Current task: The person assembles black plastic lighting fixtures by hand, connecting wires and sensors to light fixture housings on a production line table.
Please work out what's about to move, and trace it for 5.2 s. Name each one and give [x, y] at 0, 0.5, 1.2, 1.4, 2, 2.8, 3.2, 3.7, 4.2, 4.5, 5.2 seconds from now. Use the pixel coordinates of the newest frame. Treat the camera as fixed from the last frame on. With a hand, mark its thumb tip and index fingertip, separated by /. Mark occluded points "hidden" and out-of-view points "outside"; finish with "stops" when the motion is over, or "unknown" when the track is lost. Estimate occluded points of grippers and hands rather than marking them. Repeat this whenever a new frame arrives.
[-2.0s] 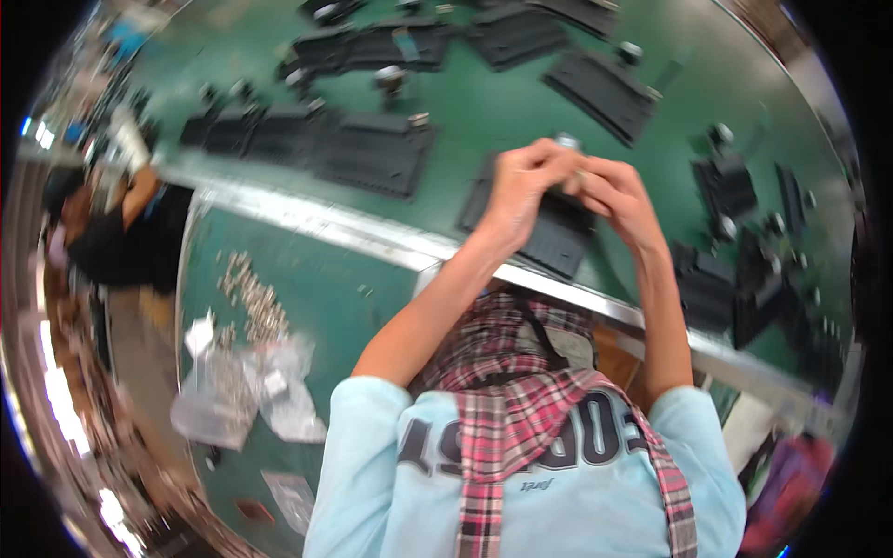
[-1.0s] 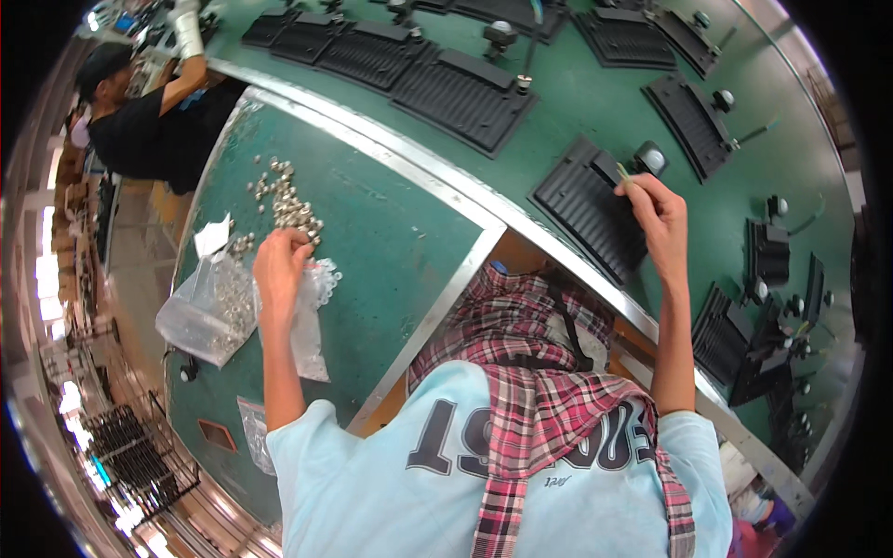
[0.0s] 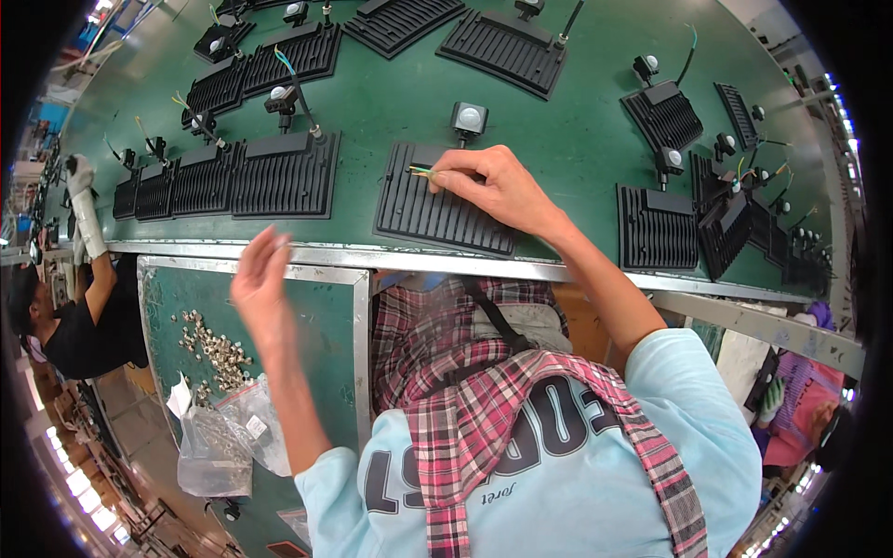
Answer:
black ribbed light fixture with sensor and cable: [444, 202] [456, 199] [455, 200] [460, 201] [412, 219] [442, 207] [460, 206] [457, 203] [504, 198] [506, 192] [411, 187]
small white sealing ring: [283, 240] [398, 196] [408, 198] [417, 194] hidden hidden hidden hidden hidden hidden hidden
small silver gland nut: hidden hidden hidden hidden hidden [364, 206] [410, 186] [432, 167] [487, 135] [512, 127] [504, 149]
left hand: [283, 246]/[277, 234] [395, 200]/[391, 185] [409, 203]/[404, 191] [416, 199]/[411, 186] [360, 242]/[347, 221] [348, 210]/[350, 197] [404, 188]/[410, 175] [428, 171]/[427, 159] [489, 127]/[490, 120] [497, 155]/[486, 129] [483, 197]/[469, 139]
right hand: [440, 175]/[437, 183] [438, 197]/[436, 204] [437, 202]/[433, 205] [435, 200]/[431, 196] [460, 160]/[446, 160] [439, 188]/[438, 191] [438, 190]/[435, 195] [450, 167]/[437, 162] [502, 135]/[472, 105] [527, 120]/[496, 107] [513, 157]/[513, 146]

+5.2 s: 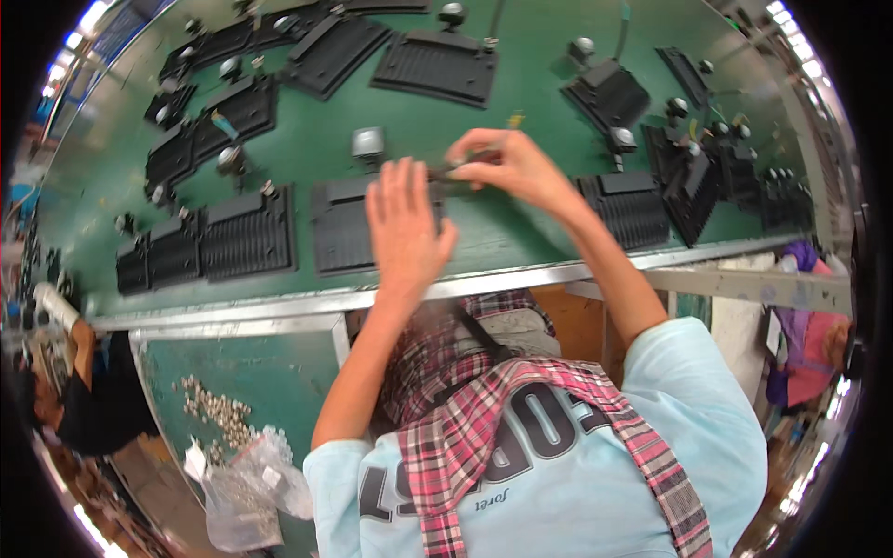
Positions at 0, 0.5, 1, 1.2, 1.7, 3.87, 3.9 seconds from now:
black ribbed light fixture with sensor and cable: [366, 226] [299, 215] [250, 226] [254, 225] [246, 227] stops
black ribbed light fixture with sensor and cable: [624, 212] [614, 216] [503, 215] [433, 224] [438, 218] [415, 215] [412, 214]
black ribbed light fixture with sensor and cable: [607, 98] [607, 98] [607, 98] [607, 98] [596, 110] [559, 209] [559, 209]
small silver gland nut: [452, 167] [333, 137] [254, 154] [264, 179] stops
left hand: [441, 218]/[416, 165] [344, 211]/[321, 163] [251, 158]/[246, 153] [261, 183]/[254, 180] [428, 212]/[419, 182] [444, 261]/[412, 188] [430, 256]/[401, 184]
right hand: [460, 175]/[459, 163] [621, 191]/[625, 176] [522, 226]/[537, 188] [462, 241]/[464, 208] [581, 151]/[600, 131] [413, 145]/[419, 173] [410, 147]/[417, 175]

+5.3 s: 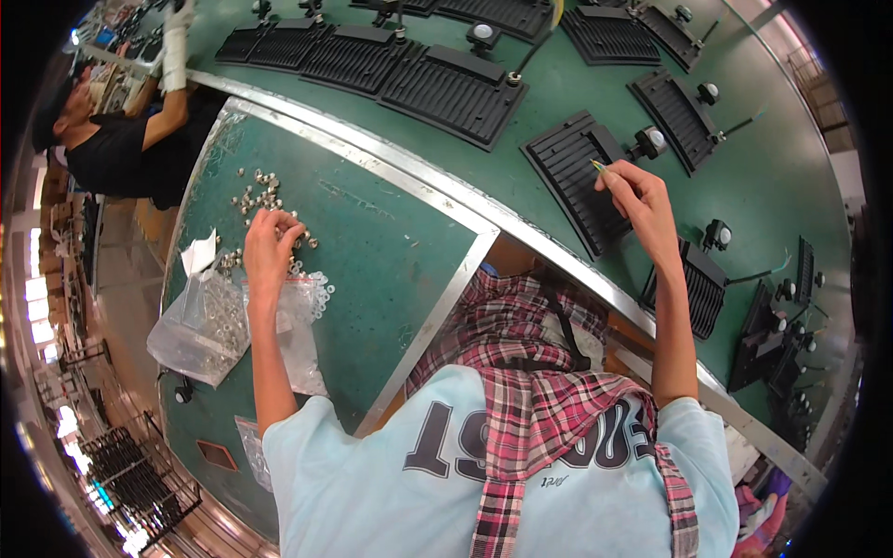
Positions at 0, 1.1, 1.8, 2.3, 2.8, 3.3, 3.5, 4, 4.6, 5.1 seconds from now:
black ribbed light fixture with sensor and cable: [583, 181] [586, 181] [587, 182] [584, 183] [584, 178] [588, 178] [597, 182] [585, 180] [530, 155] [457, 117]
black ribbed light fixture with sensor and cable: [691, 286] [691, 286] [691, 286] [691, 286] [691, 286] [691, 286] [691, 286] [691, 286] [686, 288] [623, 239]
small silver gland nut: hidden hidden hidden hidden [546, 181] [584, 179] [623, 183] [667, 197] [586, 148] [498, 93]
left hand: [293, 228]/[288, 225] [565, 172]/[565, 159] [576, 193]/[574, 180] [316, 241]/[311, 237] [547, 182]/[548, 168] [589, 182]/[590, 171] [619, 178]/[619, 163] [617, 234]/[632, 173] [584, 176]/[578, 123] [485, 113]/[473, 67]
right hand: [605, 176]/[600, 190] [593, 189]/[580, 189] [605, 187]/[593, 168] [602, 179]/[596, 184] [587, 193]/[580, 192] [596, 192]/[589, 177] [630, 191]/[623, 165] [669, 204]/[673, 198] [697, 259]/[715, 247] [663, 268]/[675, 256]

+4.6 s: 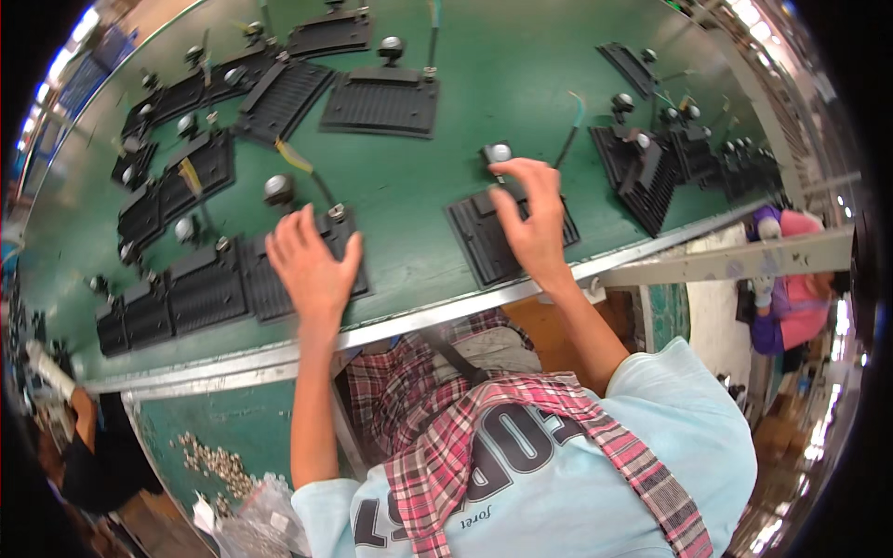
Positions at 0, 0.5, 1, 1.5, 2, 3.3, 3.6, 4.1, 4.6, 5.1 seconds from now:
black ribbed light fixture with sensor and cable: [303, 265] [241, 285] [235, 288] stops
black ribbed light fixture with sensor and cable: [509, 233] [422, 253] [383, 271] [367, 283] [357, 283] [355, 281] [360, 280] [373, 276] stops
small silver gland nut: [336, 212] [247, 242] stops
small white sealing ring: hidden hidden hidden hidden hidden hidden hidden [318, 264] [330, 267] [336, 268]
left hand: [353, 236]/[308, 206] [253, 264]/[216, 242] [325, 232]/[324, 207] [336, 216]/[341, 204] [258, 460]/[253, 459] [246, 433]/[238, 430] [243, 396]/[239, 388] [309, 269]/[315, 253] [322, 272]/[329, 258] [325, 271]/[332, 259]
right hand: [495, 201]/[501, 173] [478, 236]/[479, 215] [377, 181]/[366, 202] [357, 213]/[352, 211] [349, 211]/[355, 218] [349, 198]/[349, 209] [349, 231]/[353, 237] [357, 263]/[365, 271] [353, 260]/[364, 268] [353, 265]/[354, 267]

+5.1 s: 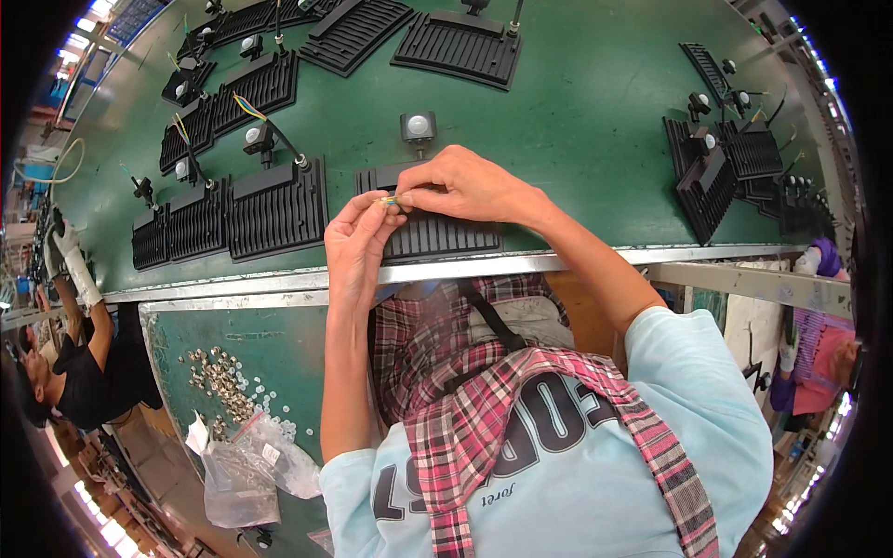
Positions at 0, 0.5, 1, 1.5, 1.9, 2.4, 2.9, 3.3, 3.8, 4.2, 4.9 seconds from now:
black ribbed light fixture with sensor and cable: [428, 213] [419, 221] [409, 220] [416, 214] [423, 214] [431, 214] [424, 211] [424, 212] [384, 209] [298, 220] [251, 229]
black ribbed light fixture with sensor and cable: [706, 194] [706, 194] [706, 194] [706, 194] [706, 194] [706, 194] [706, 194] [706, 194] [706, 194] [636, 189] [481, 163]
small white sealing ring: [388, 202] [409, 179] hidden hidden hidden hidden hidden hidden hidden hidden hidden
small silver gland nut: hidden hidden hidden [242, 298] [367, 182] [396, 175] [469, 123] [492, 137] [437, 155] [335, 169] [267, 185]
left hand: [376, 203]/[384, 192] [403, 199]/[400, 181] [237, 349]/[231, 350] [233, 299]/[237, 295] [355, 184]/[367, 165] [385, 178]/[390, 161] [482, 209]/[462, 170] [491, 220]/[470, 162] [448, 211]/[421, 157] [345, 225]/[323, 175] [442, 176]/[419, 130]
right hand: [407, 201]/[407, 203] [416, 189]/[394, 173] [417, 156]/[406, 160] [406, 173]/[409, 183] [407, 188]/[409, 198] [414, 174]/[402, 172] [475, 134]/[470, 127] [491, 137]/[490, 137] [588, 195]/[583, 146] [618, 188]/[609, 147] [507, 104]/[516, 89]

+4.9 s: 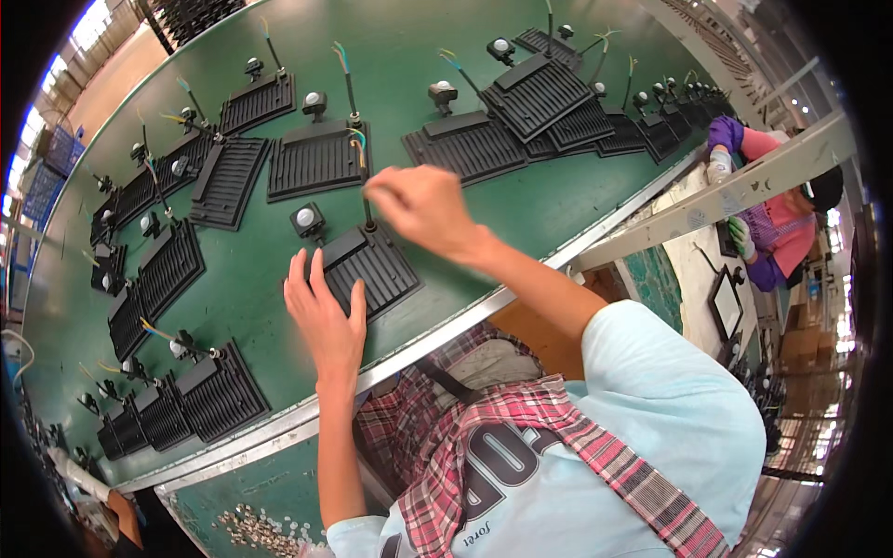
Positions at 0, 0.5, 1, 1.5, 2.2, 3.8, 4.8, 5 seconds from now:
black ribbed light fixture with sensor and cable: [366, 275] [333, 319] [333, 326] [336, 334] [331, 342] stops
black ribbed light fixture with sensor and cable: [465, 149] [468, 215] [473, 235] stops
small white sealing ring: hidden hidden hidden hidden hidden [290, 351] [295, 321] [294, 322]
left hand: [350, 285]/[313, 255] [326, 313]/[288, 292] [294, 286]/[273, 262] [271, 269]/[298, 261] [288, 302]/[291, 290] [280, 355]/[290, 346] [289, 327]/[290, 324] [287, 326]/[290, 324]
right hand: [376, 197]/[378, 179] [449, 195]/[455, 174] [293, 221]/[292, 233] [303, 290]/[320, 306] [308, 307]/[309, 316] [315, 341]/[324, 345] [307, 323]/[298, 315] [306, 321]/[305, 315]

